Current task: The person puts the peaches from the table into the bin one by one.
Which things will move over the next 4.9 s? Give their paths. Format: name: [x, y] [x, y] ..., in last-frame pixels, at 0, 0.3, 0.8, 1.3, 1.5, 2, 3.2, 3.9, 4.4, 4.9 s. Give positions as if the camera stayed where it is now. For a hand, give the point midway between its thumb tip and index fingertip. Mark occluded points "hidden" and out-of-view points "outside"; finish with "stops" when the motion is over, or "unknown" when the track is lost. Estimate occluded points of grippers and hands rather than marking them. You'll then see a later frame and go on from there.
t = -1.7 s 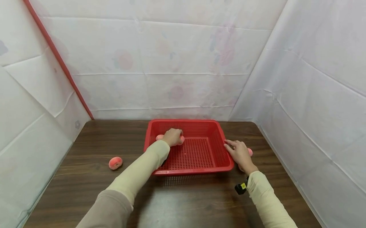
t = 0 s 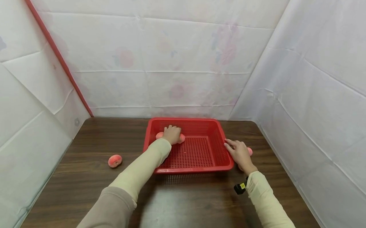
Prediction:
left hand: [176, 137] [174, 137] [173, 132] [171, 129] [170, 127] [166, 125] [151, 124] [139, 129] [130, 136] [123, 146]

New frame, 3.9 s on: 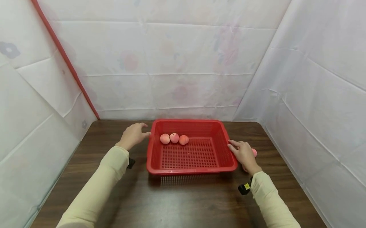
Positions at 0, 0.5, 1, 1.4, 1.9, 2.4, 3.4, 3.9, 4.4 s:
flat pink peach with a yellow spot: [120, 161] [120, 161] [120, 161] [120, 161] [121, 161] [120, 161] [122, 146] [126, 138] [130, 132]
left hand: [143, 130] [135, 137] [128, 147] [118, 155] [117, 160] [116, 161] [117, 146] [121, 137] [126, 131]

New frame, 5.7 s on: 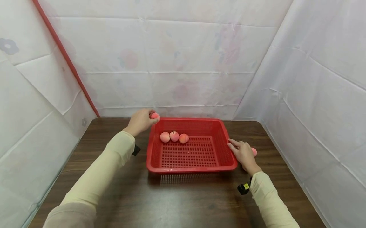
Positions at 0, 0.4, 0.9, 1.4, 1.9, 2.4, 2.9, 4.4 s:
flat pink peach with a yellow spot: [154, 117] [165, 118] [175, 120] [184, 125] [190, 131] [194, 134] [194, 134] [193, 137]
left hand: [152, 117] [162, 117] [173, 120] [182, 123] [187, 129] [192, 134] stops

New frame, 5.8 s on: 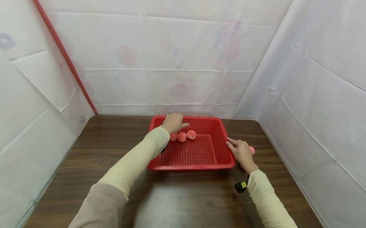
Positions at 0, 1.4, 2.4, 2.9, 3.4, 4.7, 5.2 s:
left hand: [181, 124] [149, 122] [144, 135] stops
right hand: [223, 141] [223, 140] [224, 141] [224, 141] [224, 141] [239, 143] [244, 149]

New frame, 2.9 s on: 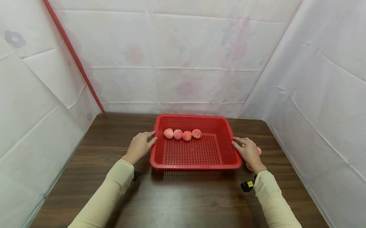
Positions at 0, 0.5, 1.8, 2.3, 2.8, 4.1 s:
right hand: [229, 141] [229, 141] [245, 143] [250, 149] [251, 152] [255, 147]

